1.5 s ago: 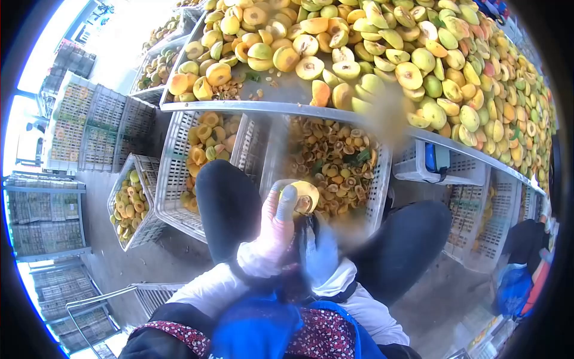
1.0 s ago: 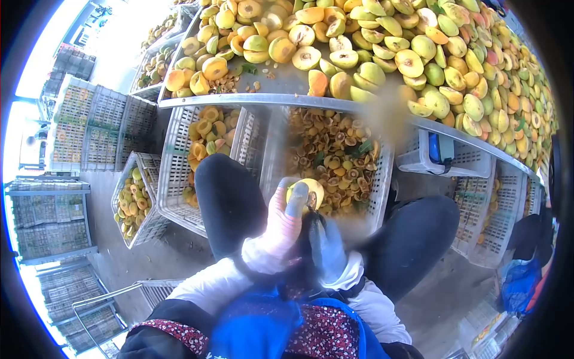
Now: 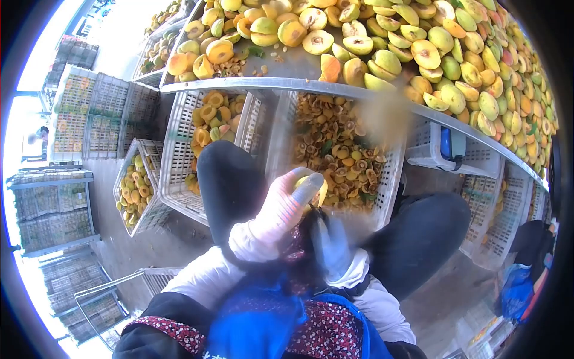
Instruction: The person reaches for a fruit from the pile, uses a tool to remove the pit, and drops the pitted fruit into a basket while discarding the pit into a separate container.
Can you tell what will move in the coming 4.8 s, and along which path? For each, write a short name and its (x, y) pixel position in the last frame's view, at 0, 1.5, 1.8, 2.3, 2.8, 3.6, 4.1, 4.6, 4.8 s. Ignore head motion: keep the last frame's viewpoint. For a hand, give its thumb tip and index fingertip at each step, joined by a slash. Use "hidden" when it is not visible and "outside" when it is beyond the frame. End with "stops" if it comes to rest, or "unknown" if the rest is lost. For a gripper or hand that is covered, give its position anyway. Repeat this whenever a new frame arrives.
metal pitting tool with black handle: (317, 215) (326, 201) (323, 190) (369, 165) (321, 198) (316, 215) (336, 203) (339, 185) (336, 178)
yellow-green peach half: (312, 189) (188, 125) hidden hidden hidden hidden hidden hidden hidden
orange peach half: (330, 69) (330, 69) (330, 63) (342, 163) (313, 177) (321, 192) (315, 186) (190, 129) hidden
left hand: (319, 180)/(323, 183) (203, 124)/(189, 116) (331, 75)/(316, 63) (329, 183)/(349, 149) (305, 163)/(314, 161) (318, 179)/(322, 177) (304, 162)/(323, 172) (194, 121)/(187, 114) (341, 87)/(325, 79)
right hand: (308, 226)/(313, 212) (336, 199)/(319, 217) (328, 192)/(310, 207) (355, 173)/(347, 182) (320, 207)/(328, 200) (316, 215)/(305, 226) (348, 200)/(333, 226) (340, 190)/(326, 201) (339, 184)/(319, 196)

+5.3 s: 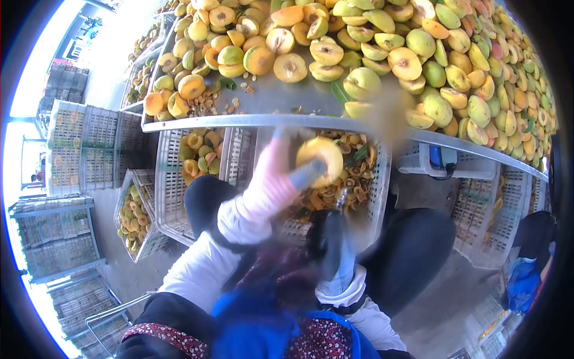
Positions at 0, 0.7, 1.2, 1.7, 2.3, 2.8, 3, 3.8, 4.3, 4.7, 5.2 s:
metal pitting tool with black handle: (341, 205) (308, 235) (301, 243) (301, 243) (305, 224) (318, 204) (305, 215) (297, 235) (298, 241) (295, 247) (298, 239)
yellow peach half: (319, 162) (300, 215) (302, 220) (274, 207) hidden hidden hidden hidden hidden hidden hidden
pale yellow peach half: (291, 68) (291, 68) (291, 68) (291, 68) (291, 67) (299, 165) (284, 197) (294, 219) (301, 214) (304, 219) (205, 199)
peach pit: hidden hidden hidden (302, 229) (305, 212) (325, 189) hidden hidden hidden hidden hidden
left hand: (319, 165)/(307, 136) (299, 202)/(309, 201) (307, 211)/(315, 207) (265, 192)/(278, 201) (288, 71)/(272, 54) (304, 173)/(293, 131) (284, 191)/(285, 181) (295, 202)/(305, 204) (304, 213)/(314, 204) (306, 215)/(317, 208) (187, 188)/(197, 179)
right hand: (328, 221)/(317, 219) (299, 250)/(301, 239) (311, 237)/(299, 259) (311, 238)/(294, 261) (307, 227)/(293, 239) (319, 215)/(299, 229) (298, 231)/(293, 226) (290, 248)/(291, 241) (308, 238)/(290, 253) (305, 241)/(294, 262) (307, 236)/(294, 253)

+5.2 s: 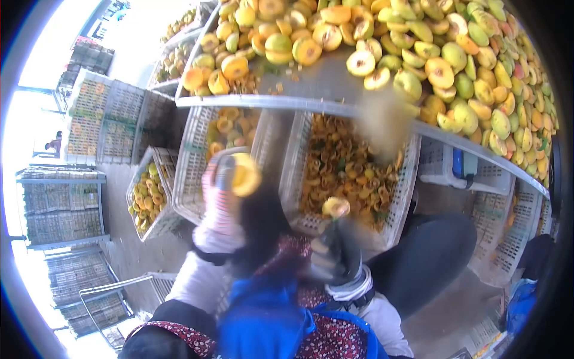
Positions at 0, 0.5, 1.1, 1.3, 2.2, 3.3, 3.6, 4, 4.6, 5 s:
metal pitting tool with black handle: (335, 223) (333, 210) (349, 189) (320, 205) (326, 224) (328, 228) (323, 233) (327, 220) (344, 198) (341, 200)
golden peach half: (307, 51) (308, 54) (325, 157) (320, 183) (325, 202) (329, 206) (303, 198) hidden hidden hidden
peach pit: (335, 207) (334, 198) (356, 181) hidden hidden hidden hidden hidden hidden hidden
peach pit with yellow flesh: hidden hidden hidden hidden hidden hidden (323, 220) (329, 203) (345, 186) (342, 189)
left hand: (229, 158)/(239, 152) (315, 50)/(305, 34) (340, 145)/(331, 130) (316, 161)/(325, 161) (324, 194)/(322, 184) (323, 191)/(337, 192) (293, 182)/(310, 190) (199, 147)/(186, 136) (314, 11)/outside (304, 64)/(305, 48)
right hand: (343, 221)/(330, 236) (339, 212)/(323, 227) (347, 203)/(327, 211) (327, 216)/(335, 201) (322, 238)/(325, 223) (337, 225)/(325, 248) (337, 226)/(321, 254) (339, 218)/(321, 238) (343, 196)/(330, 210) (340, 204)/(326, 212)

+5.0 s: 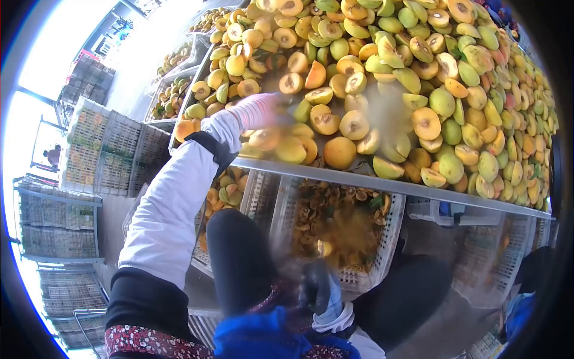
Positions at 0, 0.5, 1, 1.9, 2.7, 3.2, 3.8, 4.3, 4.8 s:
metal pitting tool with black handle: (323, 258) (313, 278) (304, 273) (305, 283) (311, 282) (341, 264) (305, 281) (311, 283) (315, 284)
orange-yellow peach half: (265, 137) (267, 188) (297, 258) (300, 272) (307, 268) (313, 265) (302, 268) (309, 267) (313, 269)
small yellow peach half: hidden (301, 178) (327, 233) stops
peach pit with yellow flesh: (324, 248) (317, 263) hidden hidden hidden hidden hidden hidden hidden
left hand: (290, 124)/(292, 104) (284, 190)/(272, 169) (290, 248)/(299, 244) (306, 258)/(310, 263) (306, 259)/(311, 255) (308, 267)/(310, 250) (297, 259)/(303, 251) (300, 259)/(311, 250) (310, 264)/(313, 255)
right hand: (321, 262)/(309, 269) (317, 281)/(297, 290) (298, 280)/(299, 270) (299, 292)/(303, 280) (300, 293)/(304, 280) (319, 272)/(323, 270) (302, 290)/(309, 279) (307, 293)/(312, 282) (307, 295)/(313, 283)

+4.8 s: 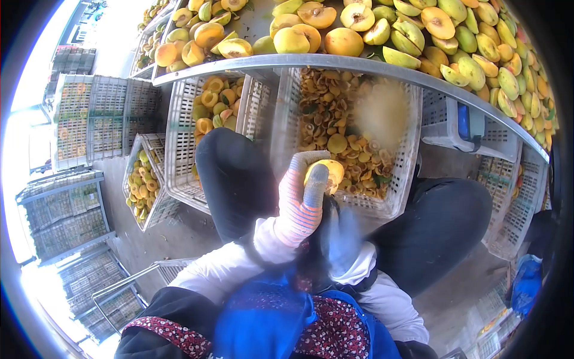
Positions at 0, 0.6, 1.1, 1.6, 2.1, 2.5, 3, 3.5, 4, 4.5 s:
metal pitting tool with black handle: (329, 201) (322, 202) (315, 200) (315, 201) (363, 169) (357, 164) (313, 197) (312, 211) (326, 193) (328, 171)
orange-yellow peach half: (326, 176) (328, 178) (319, 178) (172, 105) hidden hidden hidden hidden hidden hidden
small yellow peach half: (337, 144) (337, 144) (337, 144) (337, 144) (332, 146) (326, 148) (300, 175) (316, 179) (233, 156) hidden
left hand: (322, 168)/(325, 159) (336, 173)/(335, 166) (306, 157)/(318, 162) (183, 121)/(161, 114) (341, 152)/(337, 137) (324, 124)/(330, 129) (295, 160)/(307, 156) (323, 175)/(328, 166) (202, 143)/(225, 137) (238, 47)/(228, 37)
right hand: (321, 217)/(327, 198) (331, 194)/(319, 218) (327, 196)/(309, 221) (327, 193)/(307, 221) (362, 182)/(341, 191) (365, 162)/(342, 176) (307, 212)/(309, 198) (326, 201)/(310, 232) (337, 191)/(321, 215) (331, 173)/(314, 189)

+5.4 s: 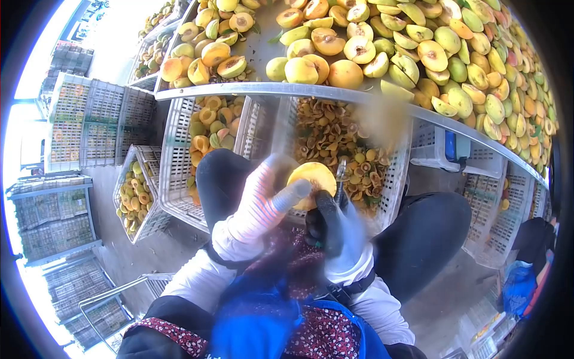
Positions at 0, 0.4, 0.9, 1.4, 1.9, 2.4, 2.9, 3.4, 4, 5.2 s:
metal pitting tool with black handle: (341, 181) (334, 198) (317, 219) (320, 218) (321, 204) (330, 196) (324, 199) (346, 194) (347, 203) (327, 222)
yellow-green peach half: (311, 185) (297, 183) (311, 198) (318, 198) (189, 150) hidden hidden hidden hidden hidden
round yellow peach half: (301, 71) (301, 71) (301, 71) (301, 71) (301, 71) (305, 65) (317, 177) (313, 194) (325, 193) (322, 199)
left hand: (306, 187)/(302, 165) (289, 173)/(295, 163) (313, 186)/(321, 181) (326, 190)/(331, 183) (186, 145)/(183, 139) (315, 76)/(288, 63) (312, 180)/(321, 150) (314, 179)/(321, 178) (334, 195)/(328, 177) (328, 187)/(333, 191)
right hand: (321, 191)/(318, 193) (323, 213)/(325, 208) (310, 228)/(317, 216) (326, 214)/(320, 237) (331, 207)/(315, 224) (331, 207)/(317, 203) (325, 211)/(321, 199) (323, 211)/(329, 190) (331, 208)/(344, 197) (319, 230)/(325, 217)

